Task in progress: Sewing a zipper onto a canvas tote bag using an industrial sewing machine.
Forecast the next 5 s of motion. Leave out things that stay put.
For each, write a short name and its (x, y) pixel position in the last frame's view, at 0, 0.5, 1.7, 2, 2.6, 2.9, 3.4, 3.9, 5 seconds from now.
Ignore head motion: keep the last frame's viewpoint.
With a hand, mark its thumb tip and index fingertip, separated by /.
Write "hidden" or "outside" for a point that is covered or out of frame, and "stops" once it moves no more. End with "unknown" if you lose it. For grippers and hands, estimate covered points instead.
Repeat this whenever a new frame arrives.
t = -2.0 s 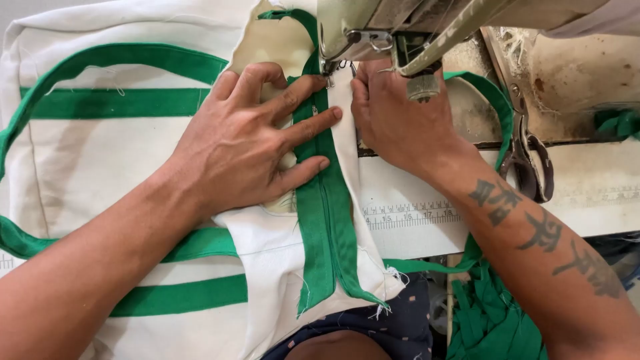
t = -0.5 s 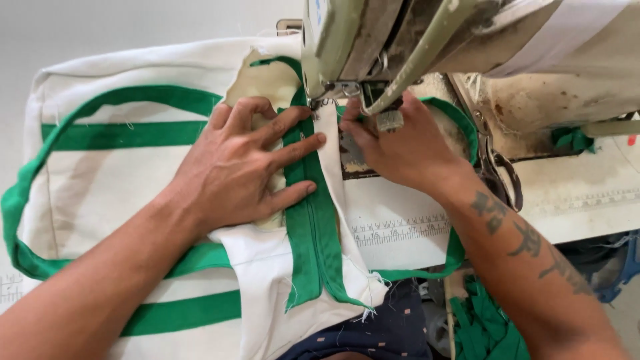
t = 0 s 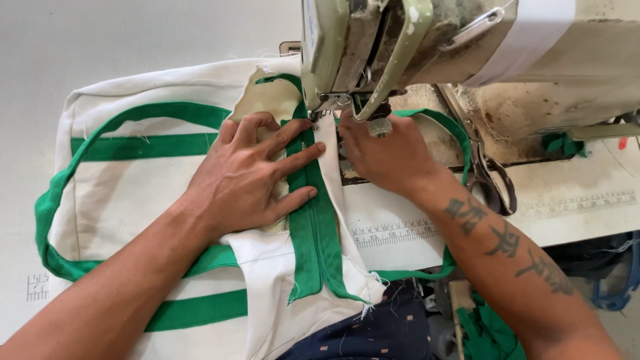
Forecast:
white canvas tote bag with green handles and zipper: (205, 192) (209, 191) (218, 220) (215, 228) (215, 230) (208, 240) (215, 237) (221, 245) (209, 225)
left hand: (316, 194)/(323, 147) (318, 191)/(325, 145) (332, 277)/(321, 213) outside (294, 302)/(330, 256) (269, 299)/(332, 257) (292, 292)/(325, 260) (332, 308)/(343, 279) (346, 245)/(340, 202)
right hand: (375, 130)/(363, 112) (341, 130)/(358, 139) (378, 229)/(381, 231) (392, 292)/(372, 302) (350, 312)/(339, 316) (371, 313)/(390, 348) (344, 324)/(365, 349) (370, 316)/(368, 337) (340, 236)/(328, 172)

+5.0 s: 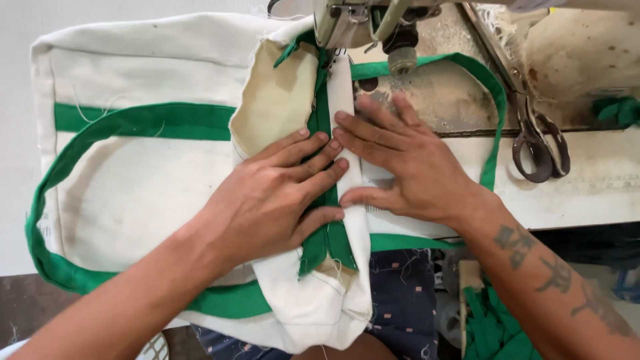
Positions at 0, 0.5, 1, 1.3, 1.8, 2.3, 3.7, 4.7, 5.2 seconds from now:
white canvas tote bag with green handles and zipper: (200, 175) (204, 167) (201, 168) (199, 167) (202, 155) (200, 131) (207, 157) (192, 162) (192, 159)
left hand: (348, 208)/(346, 161) (331, 170)/(322, 111) (323, 178)/(334, 131) (319, 182)/(337, 129) (316, 183)/(337, 132) (306, 150)/(331, 102) (345, 224)/(343, 200) (297, 238)/(341, 206) (300, 240)/(335, 209)
right hand: (344, 200)/(335, 126) (345, 205)/(337, 130) (342, 207)/(342, 116) (342, 207)/(338, 122) (342, 204)/(335, 121) (338, 172)/(330, 92) (361, 238)/(390, 263) (351, 250)/(376, 269) (352, 259)/(368, 271)

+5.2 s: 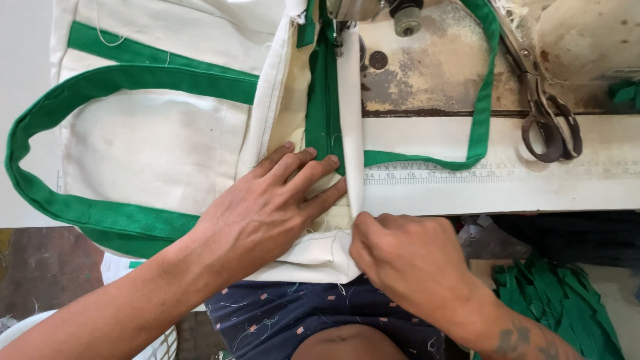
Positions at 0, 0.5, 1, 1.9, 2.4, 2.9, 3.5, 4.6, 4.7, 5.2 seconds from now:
white canvas tote bag with green handles and zipper: (210, 125) (212, 123) (209, 121) (211, 122) (213, 92) (207, 55) (198, 87) (217, 86) (215, 87) (212, 97)
left hand: (309, 210)/(343, 181) (303, 198)/(341, 178) (343, 187)/(361, 137) (334, 156)/(347, 118) (325, 127)/(346, 91) (314, 96)/(340, 66) (351, 235)/(345, 257) (327, 145)/(360, 118) (324, 149)/(360, 121) (321, 159)/(328, 151)
right hand: (359, 233)/(374, 244) (358, 229)/(374, 238) (361, 170)/(367, 121) (348, 185)/(345, 121) (350, 162)/(343, 99) (346, 129)/(339, 71) (349, 206)/(342, 206) (296, 255)/(334, 229) (300, 256)/(330, 231) (344, 173)/(380, 159)

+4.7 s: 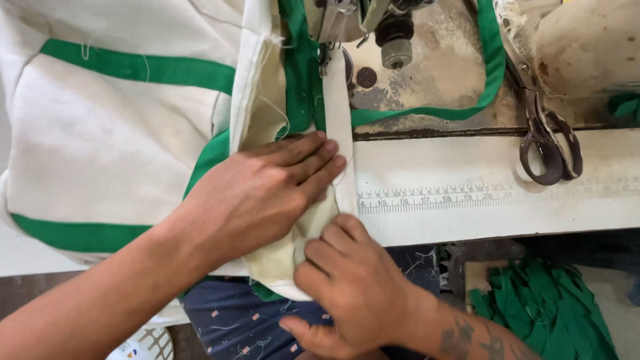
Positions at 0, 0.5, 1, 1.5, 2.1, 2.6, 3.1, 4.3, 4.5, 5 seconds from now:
white canvas tote bag with green handles and zipper: (180, 135) (180, 140) (182, 138) (178, 139) (175, 138) (178, 139) (172, 128) (181, 106) (179, 92) (197, 75)
left hand: (306, 188)/(344, 157) (302, 202)/(310, 193) (304, 174)/(312, 162) (310, 183)/(336, 147) (317, 195)/(339, 154) (304, 161)/(313, 137) (293, 166)/(317, 132) (309, 139)/(324, 105) (305, 129)/(322, 95) (201, 193)/(199, 159)
right hand: (280, 320)/(313, 283) (329, 210)/(367, 195) (351, 193)/(370, 202) (332, 204)/(350, 213) (401, 108)/(387, 107) (333, 190)/(334, 135) (334, 197)/(332, 140) (333, 175)/(325, 122) (334, 163)/(325, 111) (333, 142)/(323, 92)

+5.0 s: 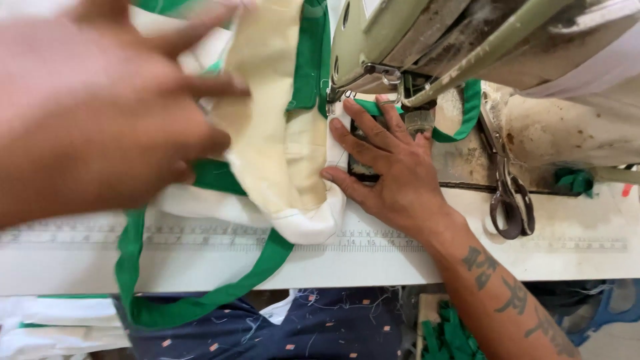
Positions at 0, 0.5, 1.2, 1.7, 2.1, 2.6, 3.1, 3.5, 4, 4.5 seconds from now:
white canvas tote bag with green handles and zipper: (205, 90) (171, 133) (169, 156) (156, 156) (160, 149) (153, 156) (159, 149) (154, 147) (171, 147) (179, 120)
left hand: (195, 214)/(197, 177) (252, 302)/(210, 326) (282, 231)/(264, 173) (289, 206)/(311, 185) (308, 232)/(295, 215) (304, 244)/(304, 243) (313, 200)/(333, 159) (308, 204)/(334, 161) (309, 204)/(333, 169) (308, 178)/(331, 138)
right hand: (329, 174)/(330, 127) (324, 175)/(320, 159) (340, 330)/(359, 322) (399, 292)/(394, 246) (332, 238)/(353, 261) (331, 245)/(345, 269) (318, 240)/(353, 248) (331, 211)/(334, 150) (336, 213)/(335, 159) (338, 182)/(338, 128)

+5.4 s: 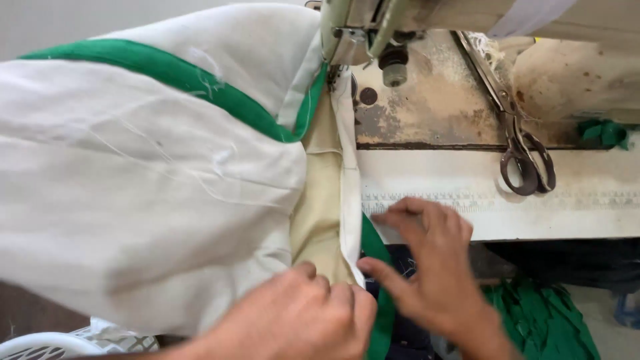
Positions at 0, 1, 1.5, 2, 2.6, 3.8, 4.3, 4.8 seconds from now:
white canvas tote bag with green handles and zipper: (180, 170) (206, 188) (211, 186) (200, 190) (202, 183) (202, 182) (217, 202) (198, 220)
left hand: (354, 318)/(345, 296) (358, 265)/(320, 161) (355, 265)/(323, 162) (313, 234)/(334, 178) (310, 229)/(328, 154) (282, 236)/(355, 188) (194, 107)/(147, 31) (125, 213)/(114, 185)
right hand: (366, 258)/(376, 215) outside/(503, 275) (395, 168)/(387, 175) (614, 245)/outside (356, 243)/(368, 256) (377, 287)/(362, 270) (365, 291)/(354, 263) (346, 281)/(335, 257)

